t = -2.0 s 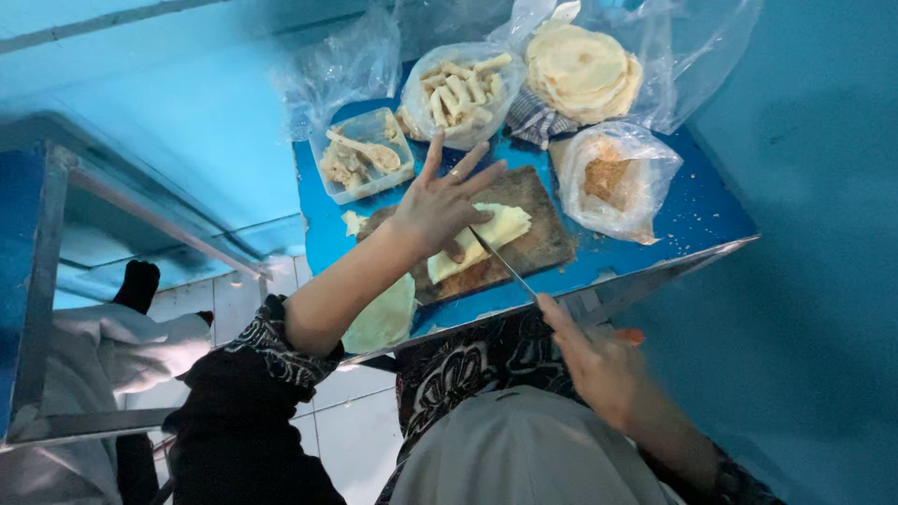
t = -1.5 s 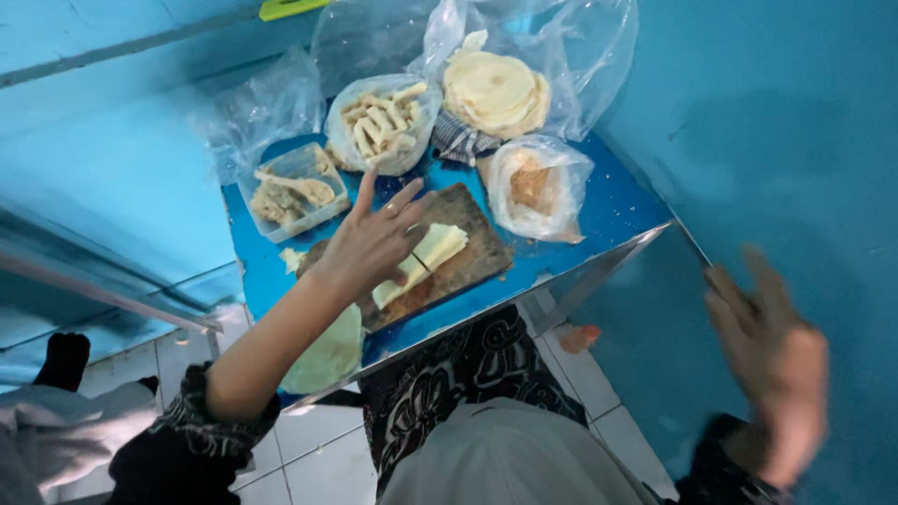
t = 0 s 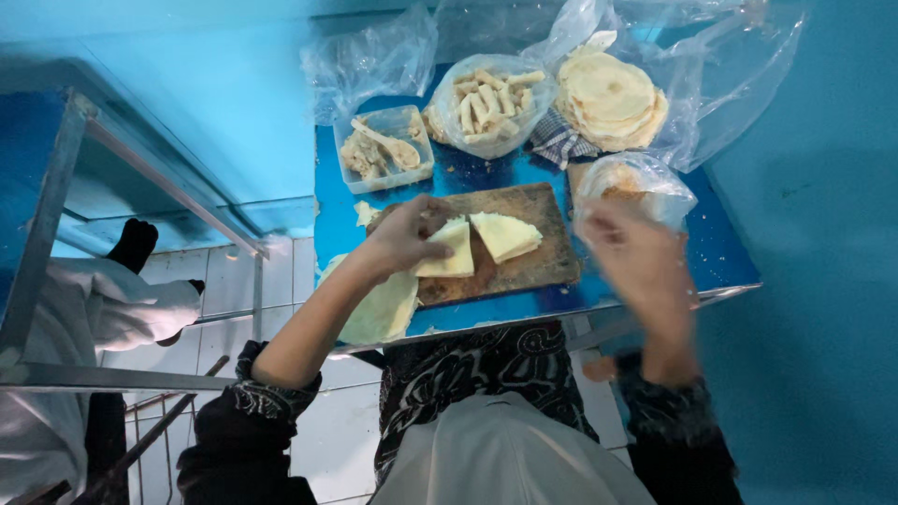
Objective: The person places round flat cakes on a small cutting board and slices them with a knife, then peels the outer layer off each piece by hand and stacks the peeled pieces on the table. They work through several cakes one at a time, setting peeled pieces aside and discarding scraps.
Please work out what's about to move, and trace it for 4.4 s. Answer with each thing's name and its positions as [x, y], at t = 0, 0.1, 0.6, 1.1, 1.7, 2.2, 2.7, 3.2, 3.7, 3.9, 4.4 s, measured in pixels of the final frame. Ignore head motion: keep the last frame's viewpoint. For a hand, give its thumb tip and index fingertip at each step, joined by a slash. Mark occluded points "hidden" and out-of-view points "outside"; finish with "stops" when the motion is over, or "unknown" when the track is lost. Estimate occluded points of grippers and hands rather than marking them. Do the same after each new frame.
folded pale cake wedge: [505, 236] [505, 236] [509, 235] [486, 250] stops
small clear plastic bag: [370, 63] [370, 63] [370, 63] [370, 63] [376, 65] [408, 53] [380, 70] [395, 46] [341, 62] [355, 72] [391, 80]
clear plastic tub of filling with spoon: [383, 149] [383, 149] [383, 149] [383, 149] [383, 149] [383, 149] [383, 149] [383, 149] [391, 157] [397, 160] [393, 166]
left hand: [450, 255]/[445, 208] [445, 255]/[445, 213] [466, 241]/[457, 206] [464, 238]/[488, 219] [436, 101]/[413, 80] [362, 62]/[349, 57] [321, 79]/[314, 75] [355, 63]/[364, 64] [288, 69]/[300, 68] [299, 72]/[306, 63] [350, 74]/[338, 47]
right hand: [590, 234]/[593, 208] [520, 229]/[525, 195] [512, 248]/[519, 214] [491, 258]/[477, 221] [523, 266]/[513, 222] [457, 54]/outside [420, 21]/[405, 11] outside [394, 126]/[379, 107] [403, 140]/[391, 128] [416, 121]/[395, 116]

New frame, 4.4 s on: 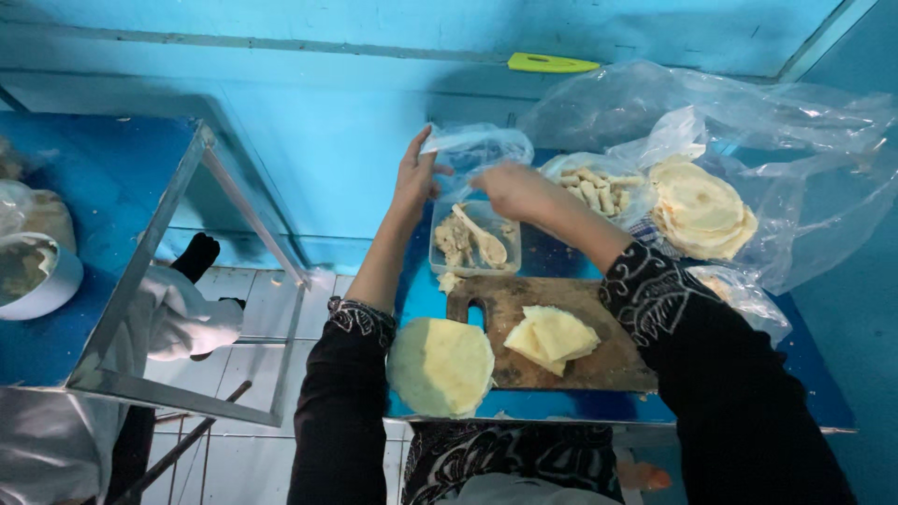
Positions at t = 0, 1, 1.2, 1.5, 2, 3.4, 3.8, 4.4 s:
folded pale cake wedge: [528, 345] [528, 345] [525, 345] [506, 313] [452, 157] [478, 171] stops
folded pale cake wedge: [560, 332] [561, 335] [562, 342] [538, 308] [464, 146] [486, 167] stops
small clear plastic bag: [477, 154] [471, 165] [471, 164] [470, 161] [461, 145] [467, 166] stops
thin round pale cake sheet: [441, 368] [441, 368] [441, 368] [441, 368] [441, 368] [419, 353] [654, 306] [418, 378]
left hand: [438, 142]/[431, 117] [441, 166]/[421, 140] [442, 168]/[417, 139] [446, 152]/[418, 134] [443, 123]/[433, 128] [376, 292]/[352, 250] [425, 301]/[420, 284] [409, 338]/[416, 312]
right hand: [489, 192]/[470, 184] [557, 345]/[546, 311] [560, 362]/[555, 327] [537, 319]/[524, 283] [440, 127]/[444, 124] [430, 357]/[412, 306] [632, 304]/[668, 249] [430, 407]/[421, 364]

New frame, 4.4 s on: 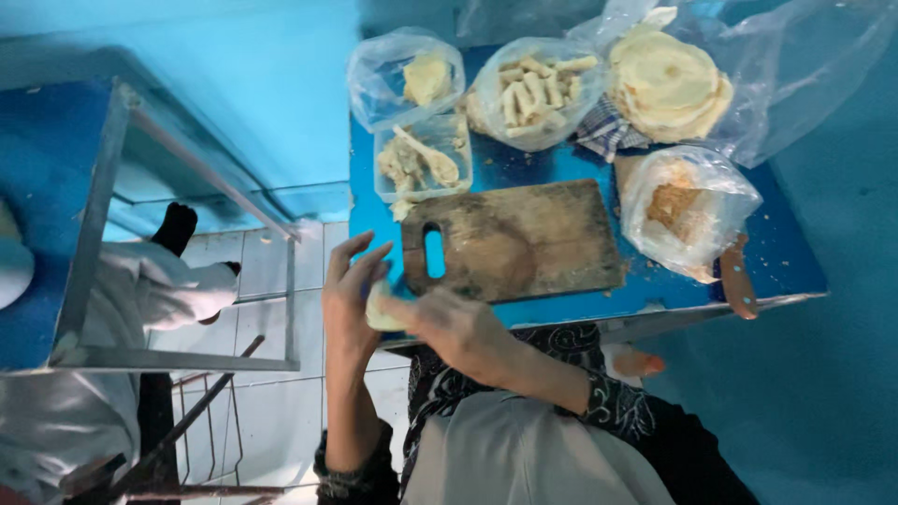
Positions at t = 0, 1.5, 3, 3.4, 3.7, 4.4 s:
thin round pale cake sheet: [384, 309] [563, 285] [505, 234] [501, 245] [501, 249] [515, 263]
left hand: [384, 272]/[386, 246] [428, 293]/[423, 258] [493, 269]/[472, 230] [500, 275]/[502, 250] [485, 263]/[501, 246] [484, 270]/[499, 261]
right hand: [413, 334]/[394, 295] [595, 288]/[583, 271] [527, 230]/[515, 231] [507, 259]/[502, 244] [512, 259]/[510, 233] [525, 250]/[522, 234]

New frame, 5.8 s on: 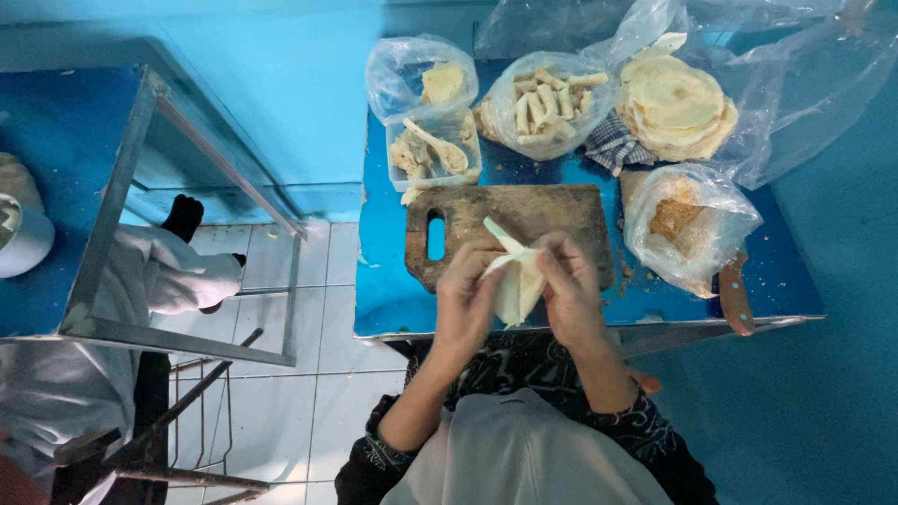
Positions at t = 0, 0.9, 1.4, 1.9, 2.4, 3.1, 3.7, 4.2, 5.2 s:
thin round pale cake sheet: [521, 275] [537, 246] [697, 196] [516, 229] [511, 193] hidden hidden hidden hidden
thin round pale cake sheet: [504, 283] [491, 253] [349, 255] [405, 253] [523, 246] [515, 229] stops
stack of round flat cakes: [672, 104] [672, 104] [672, 104] [672, 104] [672, 104] [672, 104] [672, 104] [649, 86] [530, 292]
left hand: [504, 266]/[509, 258] [472, 238]/[477, 227] [315, 255]/[327, 236] [372, 245]/[382, 237] [489, 234]/[490, 225] [482, 222]/[480, 186] [489, 227]/[465, 194] [432, 283]/[417, 258] [458, 296]/[500, 282]
right hand: [545, 249]/[541, 245] [587, 229]/[570, 223] [706, 200]/[707, 195] [515, 286]/[514, 270] [547, 236]/[561, 190] [531, 216]/[539, 170] [643, 161]/[657, 131] [650, 106]/[650, 97] [582, 261]/[559, 242]

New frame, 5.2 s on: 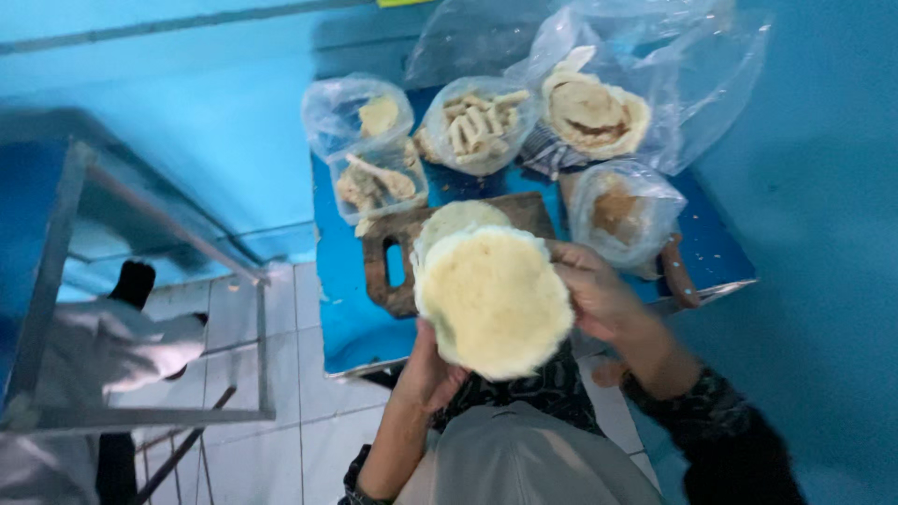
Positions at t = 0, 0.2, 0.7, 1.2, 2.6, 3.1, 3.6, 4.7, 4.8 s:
stack of round flat cakes: [494, 302] [454, 299] [438, 293] [427, 293] [371, 345] [372, 317] [356, 319] stops
thin round pale cake sheet: hidden hidden [463, 316] [470, 303] [475, 241] [478, 240] [529, 227] [495, 316] [493, 317]
left hand: [426, 317]/[466, 297] [409, 315]/[429, 291] [431, 322]/[467, 324] [458, 320]/[452, 305] [326, 343]/[350, 320] [319, 314]/[348, 293] [348, 299]/[308, 283] [419, 321]/[460, 302] [424, 328]/[459, 306]
right hand: [537, 265]/[514, 250] [507, 264]/[496, 232] [482, 307]/[481, 304] [502, 288]/[485, 266] [488, 282]/[477, 272] [501, 247]/[498, 244] [549, 175]/[544, 168] [533, 282]/[529, 264] [537, 273]/[532, 259]

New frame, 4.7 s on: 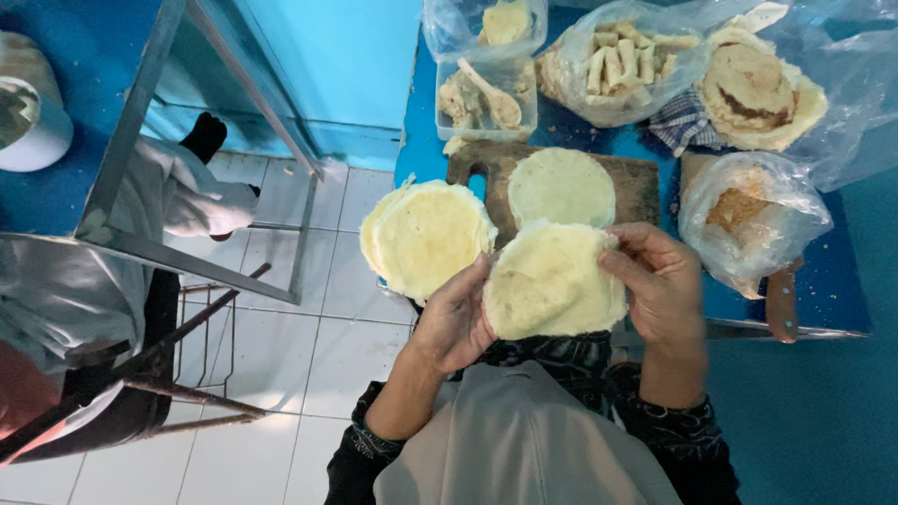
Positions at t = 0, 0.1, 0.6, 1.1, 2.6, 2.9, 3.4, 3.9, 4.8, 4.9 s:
thin round pale cake sheet: [554, 281] [552, 280] [574, 281] [558, 282] [559, 296] [564, 277] [554, 257] [582, 257] [695, 214] [627, 199]
thin round pale cake sheet: hidden hidden hidden hidden hidden hidden [535, 259] [529, 251] [424, 238] [429, 235]
left hand: [477, 260]/[523, 255] [481, 269]/[521, 259] [525, 303]/[534, 285] [487, 254]/[495, 232] [545, 281]/[531, 258] [536, 257]/[532, 237] [517, 242]/[524, 236] [513, 237]/[511, 228] [416, 209]/[417, 191] [430, 217]/[431, 196]
right hand: [606, 258]/[609, 238] [614, 251]/[614, 234] [624, 252]/[628, 229] [635, 282]/[640, 249] [572, 283]/[578, 262] [619, 266]/[625, 237] [601, 249]/[608, 239] [640, 243]/[647, 227] [717, 202]/[749, 166] [675, 187]/[698, 147]

